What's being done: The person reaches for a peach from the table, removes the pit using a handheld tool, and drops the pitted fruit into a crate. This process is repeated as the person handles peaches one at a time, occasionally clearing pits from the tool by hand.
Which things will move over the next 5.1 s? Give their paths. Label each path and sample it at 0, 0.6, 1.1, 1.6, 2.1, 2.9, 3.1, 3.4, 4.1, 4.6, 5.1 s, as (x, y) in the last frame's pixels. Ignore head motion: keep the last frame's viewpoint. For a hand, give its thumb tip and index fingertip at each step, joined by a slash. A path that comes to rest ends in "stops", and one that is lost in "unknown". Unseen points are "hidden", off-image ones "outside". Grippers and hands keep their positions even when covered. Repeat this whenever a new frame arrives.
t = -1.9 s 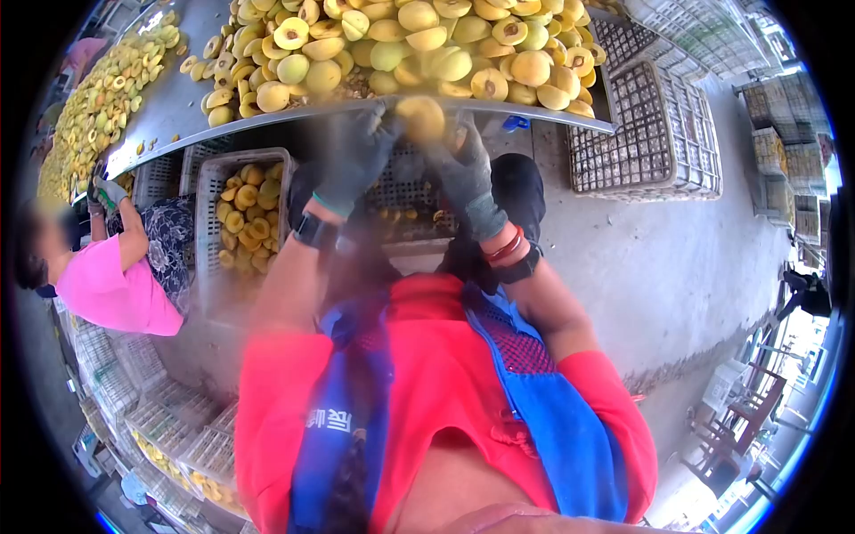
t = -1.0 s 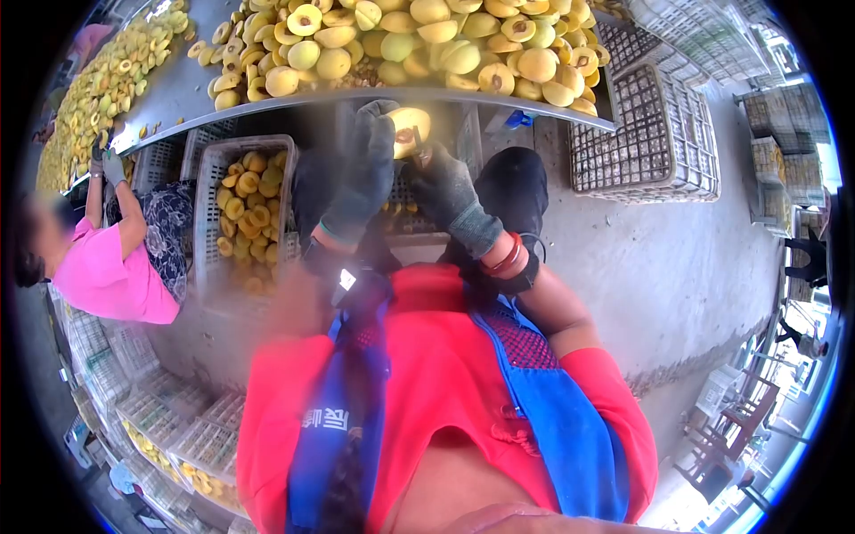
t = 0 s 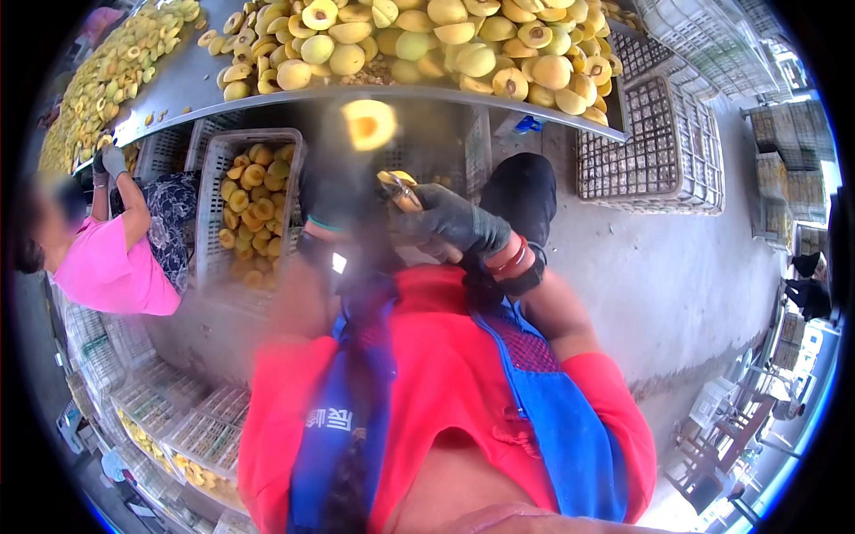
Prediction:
pitting tool with wooden handle: (405, 198) (411, 188) (413, 185) (430, 157) (441, 148) (436, 147) (438, 150) (433, 150) (421, 174) (404, 188) (417, 172)
yellow peach half: (317, 49) (314, 49) (322, 48) (374, 76) (420, 117) (423, 118) (420, 116) (421, 120) (416, 139) (304, 124) hidden
left hand: (356, 121)/(371, 108) (331, 58)/(301, 44) (341, 48)/(310, 34) (349, 67)/(371, 51) (404, 115)/(412, 87) (419, 128)/(416, 94) (410, 130)/(406, 93) (415, 134)/(409, 94) (407, 143)/(419, 115) (303, 124)/(290, 109) (311, 27)/(287, 4)
right hand: (399, 226)/(406, 222) (404, 211)/(416, 204) (408, 206)/(417, 200) (420, 171)/(436, 164) (426, 165)/(432, 149) (421, 165)/(432, 157) (418, 156)/(430, 147) (415, 159)/(423, 153) (415, 200)/(413, 202) (397, 210)/(404, 217) (404, 192)/(409, 197)

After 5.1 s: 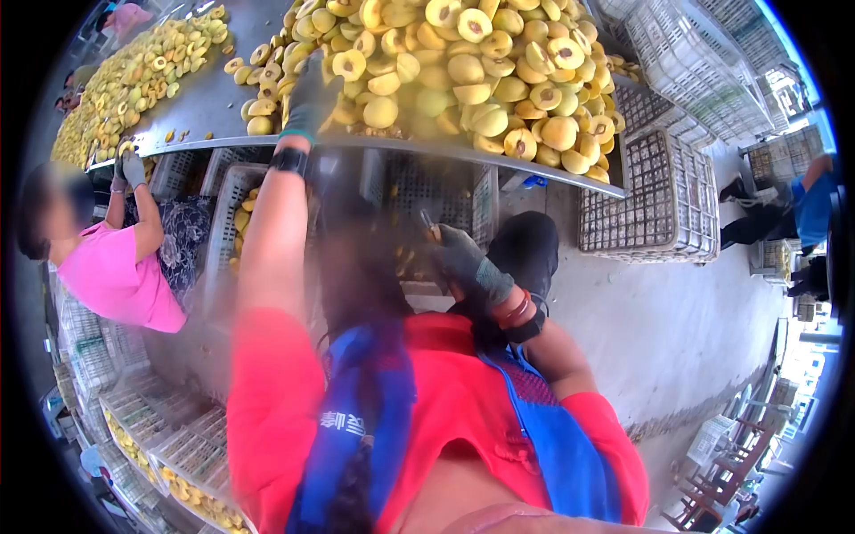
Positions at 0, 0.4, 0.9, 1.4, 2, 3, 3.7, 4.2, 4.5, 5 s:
pitting tool with wooden handle: (433, 230) (437, 225) (434, 214) (454, 220) hidden hidden (435, 248) (441, 229) (448, 230) (433, 217)
yellow peach half: hidden hidden (410, 175) (439, 199) (438, 216) hidden (278, 208) hidden hidden hidden
yellow peach half: (315, 118) (315, 118) (315, 118) (315, 118) (315, 118) (315, 118) (315, 118) (314, 109) (312, 103) (393, 174)
left hand: (340, 76)/(318, 50) (356, 86)/(339, 70) (412, 176)/(406, 152) (433, 214)/(428, 175) (442, 223)/(443, 189) (435, 228)/(437, 226) (265, 200)/(265, 199) (336, 121)/(304, 104) (323, 107)/(309, 97) (379, 173)/(390, 143)
right hand: (420, 247)/(424, 252) (430, 241)/(427, 236) (422, 229)/(436, 218) (435, 234)/(452, 219) (434, 263)/(435, 262) (420, 284)/(417, 278) (421, 258)/(423, 237) (431, 237)/(438, 237) (437, 244)/(444, 237) (420, 229)/(432, 214)

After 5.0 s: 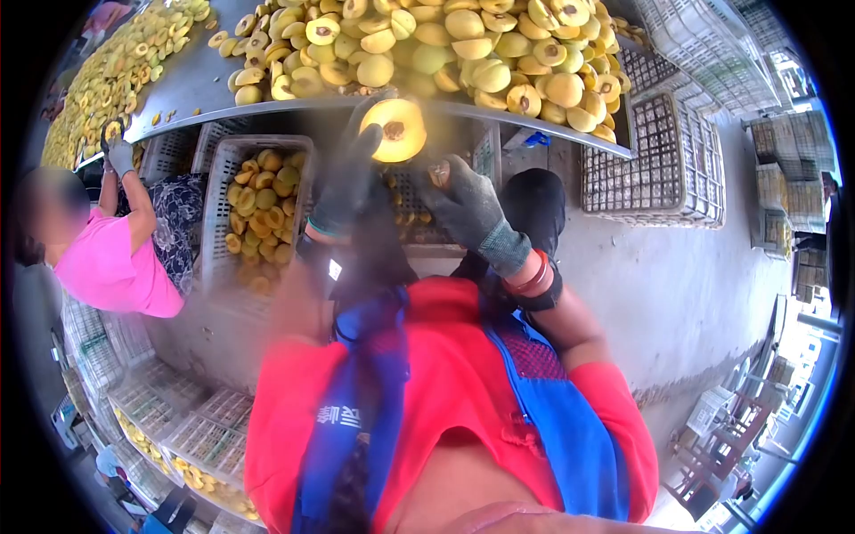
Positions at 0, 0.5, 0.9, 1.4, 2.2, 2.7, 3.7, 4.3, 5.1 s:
pitting tool with wooden handle: (438, 174) (449, 172) (445, 180) (446, 187) (423, 199) (407, 206) (444, 191) (462, 175) (458, 173)
yellow peach half: (393, 129) (428, 150) (434, 147) (433, 153) (411, 165) (403, 171) hidden hidden hidden
yellow peach half: (375, 71) (375, 71) (375, 71) (375, 71) (375, 71) (375, 71) hidden (406, 95) (441, 159)
left hand: (378, 128)/(389, 97) (429, 166)/(421, 120) (434, 159)/(430, 121) (431, 166)/(431, 130) (408, 174)/(404, 138) (399, 174)/(398, 145) (394, 78)/(363, 60) (405, 126)/(403, 95) (446, 157)/(447, 133)
right hand: (424, 187)/(437, 170) (435, 191)/(443, 169) (433, 192)/(431, 190) (432, 207)/(428, 200) (412, 217)/(417, 219) (406, 230)/(413, 242) (434, 208)/(438, 215) (446, 188)/(453, 181) (445, 188)/(459, 180)

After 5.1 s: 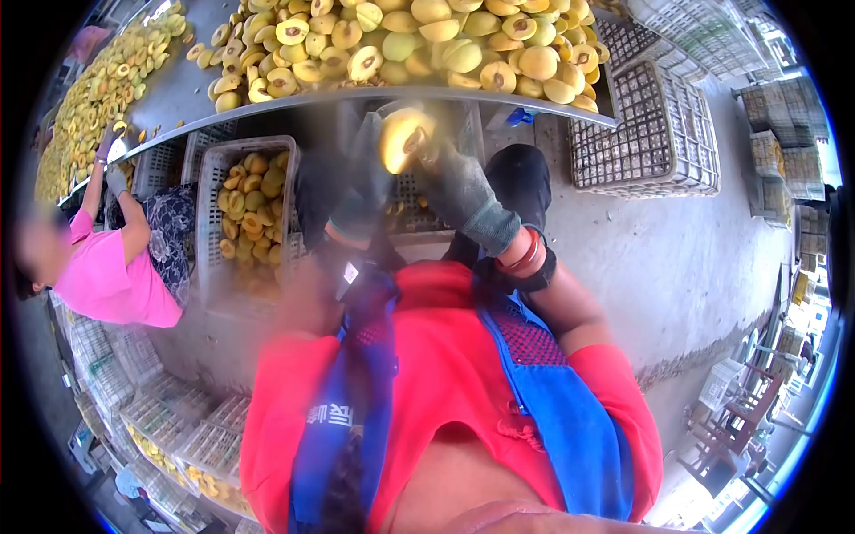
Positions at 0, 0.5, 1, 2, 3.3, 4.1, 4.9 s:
pitting tool with wooden handle: (427, 151) (419, 169) (416, 170) (396, 204) (426, 170) (429, 142) (426, 140)
yellow peach half: (406, 138) (407, 142) (401, 138) (399, 172) hidden hidden hidden
yellow peach half: (365, 63) (365, 63) (365, 63) (365, 63) (358, 47) (400, 113) (403, 102)
left hand: (410, 135)/(409, 112) (389, 128)/(403, 113) (402, 142)/(395, 108) (382, 165)/(405, 145) (366, 59)/(344, 42) (394, 128)/(379, 93) (408, 131)/(375, 93)
right hand: (416, 167)/(430, 159) (411, 187)/(405, 190) (404, 187)/(406, 196) (392, 223)/(389, 224) (415, 179)/(429, 174) (416, 156)/(423, 144) (402, 150)/(410, 139)

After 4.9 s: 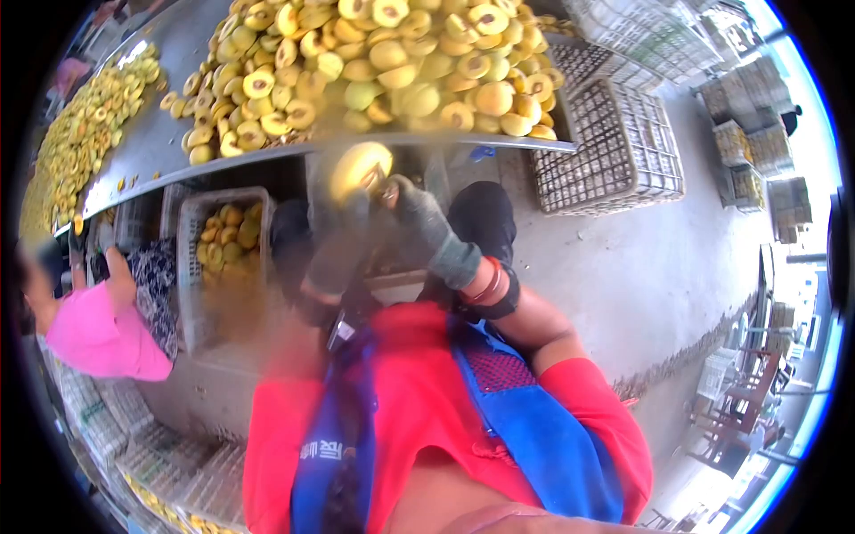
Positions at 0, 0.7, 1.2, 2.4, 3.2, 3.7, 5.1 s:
pitting tool with wooden handle: (389, 192) (387, 217) (376, 218) (349, 236) (354, 220) (378, 214) (372, 215)
yellow peach half: (361, 171) (360, 187) (361, 189) (348, 201) hidden hidden hidden
left hand: (370, 189)/(338, 154) (360, 196)/(347, 163) (354, 203)/(339, 168) (322, 208)/(338, 181) (259, 147)/(242, 137) (306, 118)/(292, 97) (324, 177)/(345, 161)
right hand: (367, 205)/(374, 192) (373, 239)/(368, 241) (362, 237)/(358, 235) (345, 254)/(351, 261) (344, 231)/(351, 238) (367, 223)/(371, 233) (360, 235)/(370, 213)

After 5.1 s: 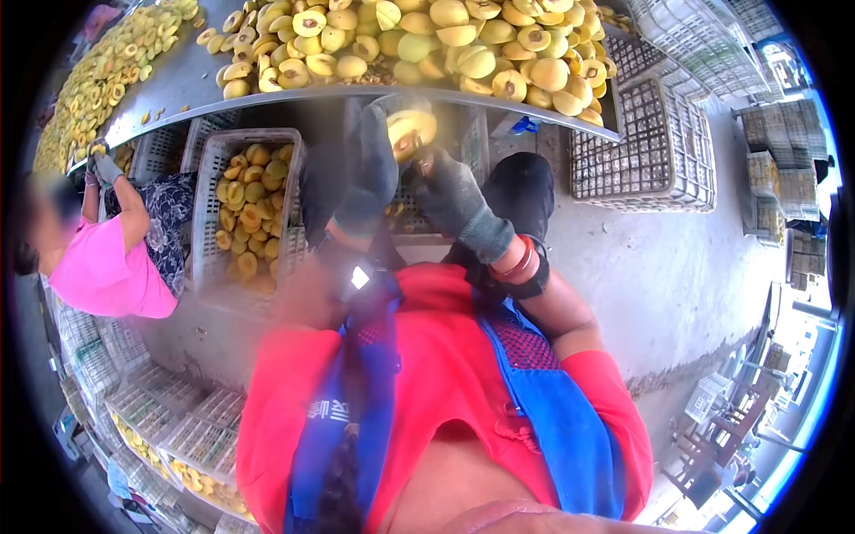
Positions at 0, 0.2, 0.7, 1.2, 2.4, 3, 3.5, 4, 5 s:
pitting tool with wooden handle: (422, 163) (418, 169) (404, 189) (387, 188) (442, 163) (452, 140) (442, 152) (431, 156) (425, 166)
yellow peach half: (409, 132) (410, 136) (405, 157) (382, 152) hidden hidden hidden hidden hidden
yellow peach half: hidden hidden hidden hidden hidden (403, 96) (414, 118) (424, 123) hidden
left hand: (381, 113)/(405, 101) (364, 110)/(404, 114) (363, 125)/(411, 136) (330, 124)/(381, 126) (368, 67)/(344, 58) (394, 124)/(388, 77) (405, 121)/(399, 91) (412, 132)/(410, 101) (300, 89)/(282, 77)
right hand: (406, 181)/(419, 160) (404, 186)/(416, 167) (394, 215)/(392, 212) (384, 217)/(387, 216) (431, 174)/(436, 178) (428, 142)/(430, 146) (426, 159)/(439, 149) (416, 170)/(414, 168) (413, 180)/(417, 186)

